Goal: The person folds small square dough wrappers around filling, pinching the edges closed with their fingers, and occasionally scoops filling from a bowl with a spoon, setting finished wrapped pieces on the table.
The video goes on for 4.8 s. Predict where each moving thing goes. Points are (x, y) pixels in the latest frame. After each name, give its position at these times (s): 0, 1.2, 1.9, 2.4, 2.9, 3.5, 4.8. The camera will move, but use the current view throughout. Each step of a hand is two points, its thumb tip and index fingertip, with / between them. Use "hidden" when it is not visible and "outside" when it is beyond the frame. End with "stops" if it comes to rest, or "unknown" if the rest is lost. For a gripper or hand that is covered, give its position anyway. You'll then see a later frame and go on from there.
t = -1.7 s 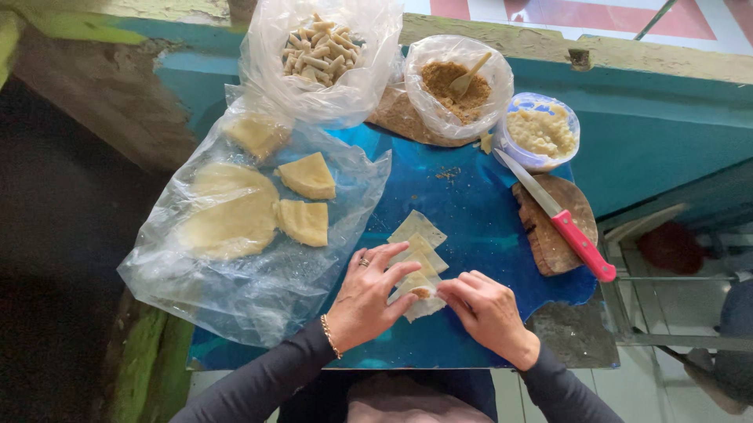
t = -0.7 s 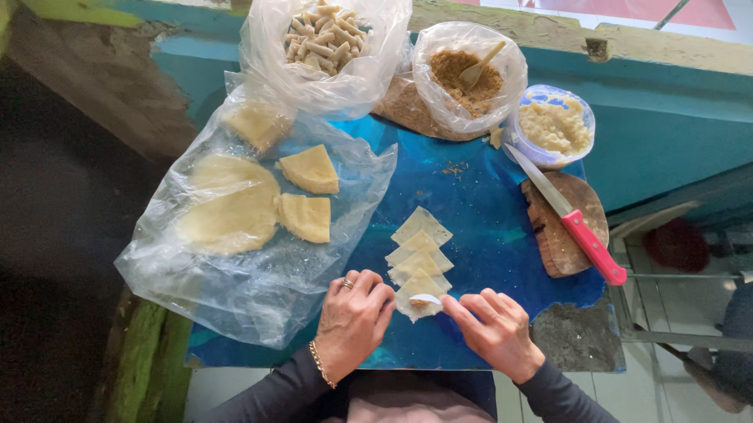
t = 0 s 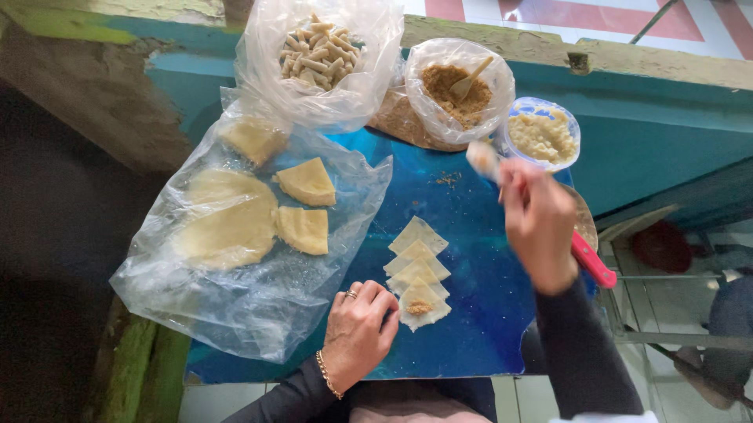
small white plastic spoon: (487, 165) (465, 112) stops
left hand: (396, 314)/(391, 311) (408, 327)/(408, 319) (421, 325)/(414, 316) (418, 312)/(410, 311) (416, 318)/(411, 312) (418, 312)/(411, 308) (417, 303)/(411, 295)
right hand: (509, 178)/(508, 175) (433, 325)/(439, 313) (433, 318)/(433, 309) (428, 313)/(429, 306) (428, 313)/(428, 306) (432, 300)/(432, 294) (428, 298)/(430, 293)

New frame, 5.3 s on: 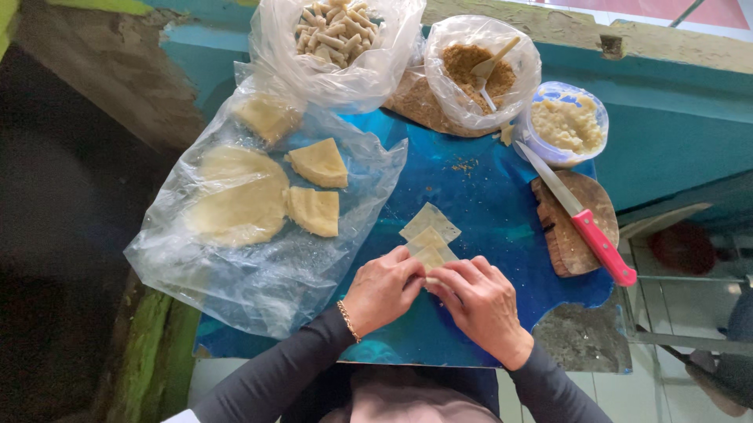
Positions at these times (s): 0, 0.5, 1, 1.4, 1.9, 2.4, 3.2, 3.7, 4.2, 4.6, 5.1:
small white plastic spoon: (485, 94) (485, 94) (485, 94) (485, 94) (485, 94) (485, 94) (485, 94) (483, 85) (482, 77) (477, 70) (470, 61)
thin dough wrapper: (427, 275) (430, 277) (428, 279) (426, 281) (428, 269) (422, 262) (490, 167) outside hidden hidden hidden
left hand: (421, 280)/(418, 277) (418, 288)/(421, 280) (416, 298)/(420, 289) (406, 312)/(419, 292) (403, 311)/(415, 290) (403, 309)/(414, 289) (399, 310)/(409, 291) (398, 306)/(410, 288) (398, 295)/(406, 277) (390, 281)/(401, 263) (387, 273)/(392, 257)
right hand: (436, 287)/(436, 279) (436, 280)/(436, 275) (437, 281)/(438, 276) (437, 287)/(438, 279) (436, 272)/(436, 262) (427, 273)/(429, 251) (500, 178)/(505, 161) outside (489, 90)/(495, 85) (478, 81)/(490, 74) (478, 60)/(475, 58)

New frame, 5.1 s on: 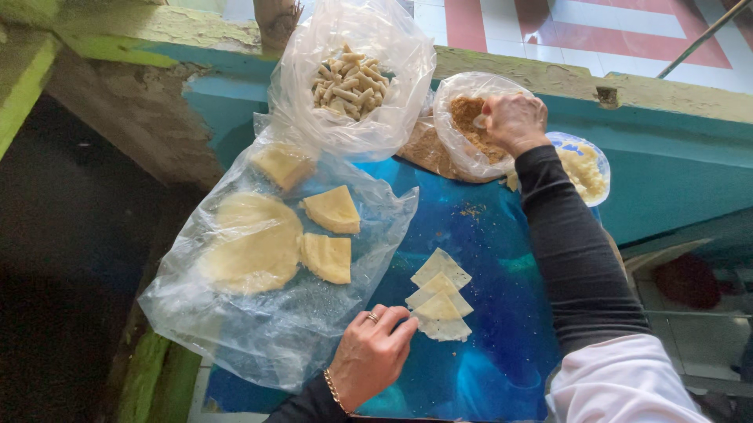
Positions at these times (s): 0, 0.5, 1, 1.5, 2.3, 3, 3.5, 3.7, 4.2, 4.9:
small white plastic spoon: (480, 122) (476, 130) (493, 129) (474, 144) (508, 168) (451, 328) (450, 333) (456, 336) (489, 246) (490, 152)
left hand: (406, 340)/(412, 323) (403, 337)/(409, 320) (404, 331)/(410, 316) (405, 335)/(410, 321) (414, 340)/(410, 332) (431, 339)/(425, 333) (426, 343)/(426, 331) (425, 342)/(425, 331) (426, 346)/(427, 339) (431, 354)/(434, 343)
right hand: (487, 121)/(485, 118) (493, 125)/(483, 123) (512, 131)/(504, 126) (483, 135)/(475, 132) (535, 174)/(523, 168) (476, 349)/(473, 338) (480, 359)/(473, 346) (486, 364)/(478, 352) (520, 275)/(519, 269) (469, 360)/(479, 351)

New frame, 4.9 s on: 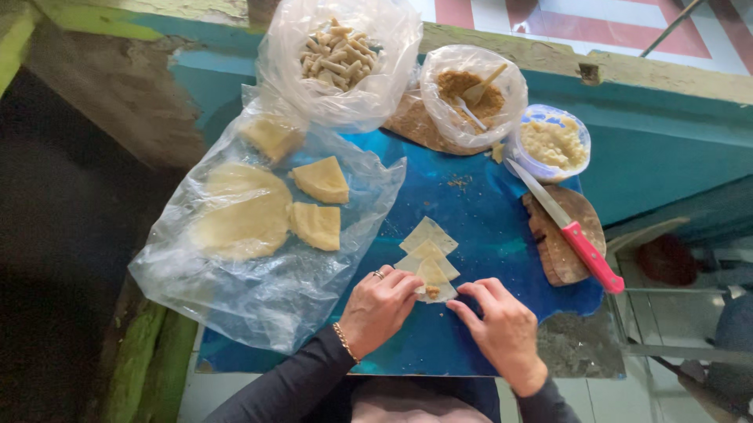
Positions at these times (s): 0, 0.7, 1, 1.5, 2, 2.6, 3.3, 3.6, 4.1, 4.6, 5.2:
thin dough wrapper: (432, 286) (430, 288) (428, 280) (425, 277) (427, 276) (429, 275) (430, 272) (429, 270) (432, 270) (428, 270) (425, 263)
left hand: (415, 296)/(418, 285) (416, 302)/(421, 290) (421, 294)/(422, 290) (425, 279)/(424, 277) (428, 285)/(425, 283) (425, 285)/(425, 281) (430, 273)/(428, 274) (429, 276)/(423, 270) (432, 292)/(433, 278) (430, 273)/(424, 273) (425, 284)/(424, 261)
right hand: (451, 301)/(460, 293) (437, 308)/(442, 291) (436, 302)/(438, 293) (436, 287)/(439, 282) (440, 292)/(440, 285) (436, 284)/(443, 275) (439, 280)/(443, 270) (439, 281)/(442, 273) (439, 278)/(443, 272) (442, 284)/(443, 276) (443, 284)/(437, 269)

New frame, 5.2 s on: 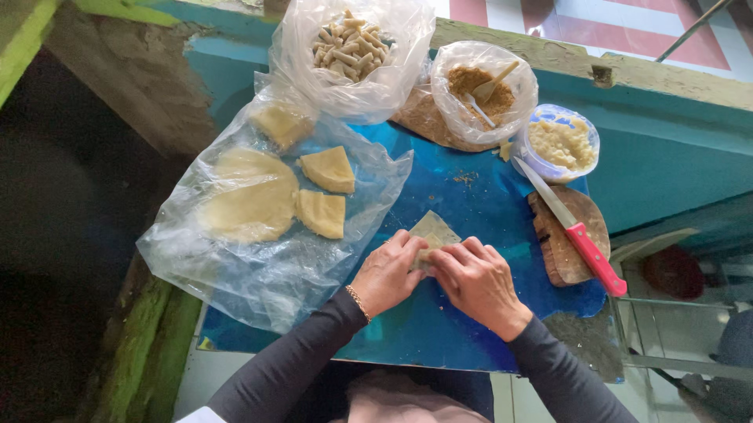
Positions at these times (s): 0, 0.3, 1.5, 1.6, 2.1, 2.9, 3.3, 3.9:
left hand: (423, 271)/(422, 248) (422, 274)/(422, 246) (402, 250)/(393, 241) (402, 251)/(393, 243) (411, 249)/(405, 241) (413, 257)/(420, 243) stops
right hand: (440, 272)/(435, 256) (445, 261)/(434, 243) (424, 130)/(424, 127) (439, 193)/(443, 189) (562, 168)/(561, 160) (453, 244)/(426, 222) (469, 216)/(436, 194) (474, 231)/(442, 209)

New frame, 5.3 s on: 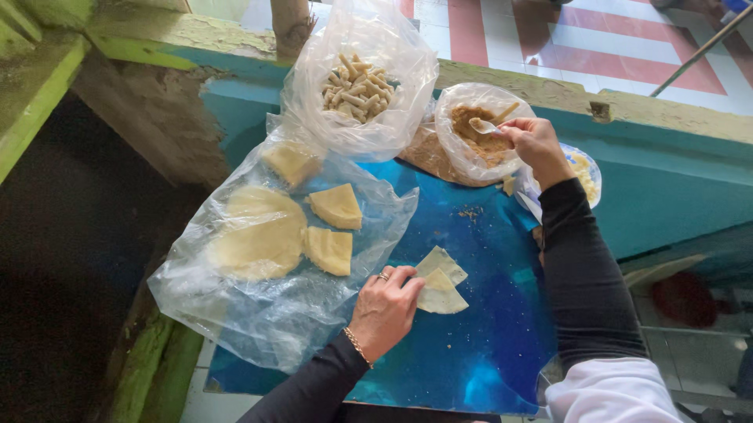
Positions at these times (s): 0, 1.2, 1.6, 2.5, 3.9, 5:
small white plastic spoon: (486, 127) (445, 306) (442, 306) (491, 133) (504, 148) (463, 300)
left hand: (415, 297)/(419, 284) (432, 311)/(425, 298) (418, 303)/(413, 294) (415, 298)/(413, 288) (411, 301)/(409, 294) (431, 316)/(442, 303)
right hand: (499, 130)/(495, 133) (477, 323)/(468, 307) (473, 325)/(462, 308) (504, 128)/(503, 126) (521, 149)/(515, 151) (488, 298)/(481, 295)

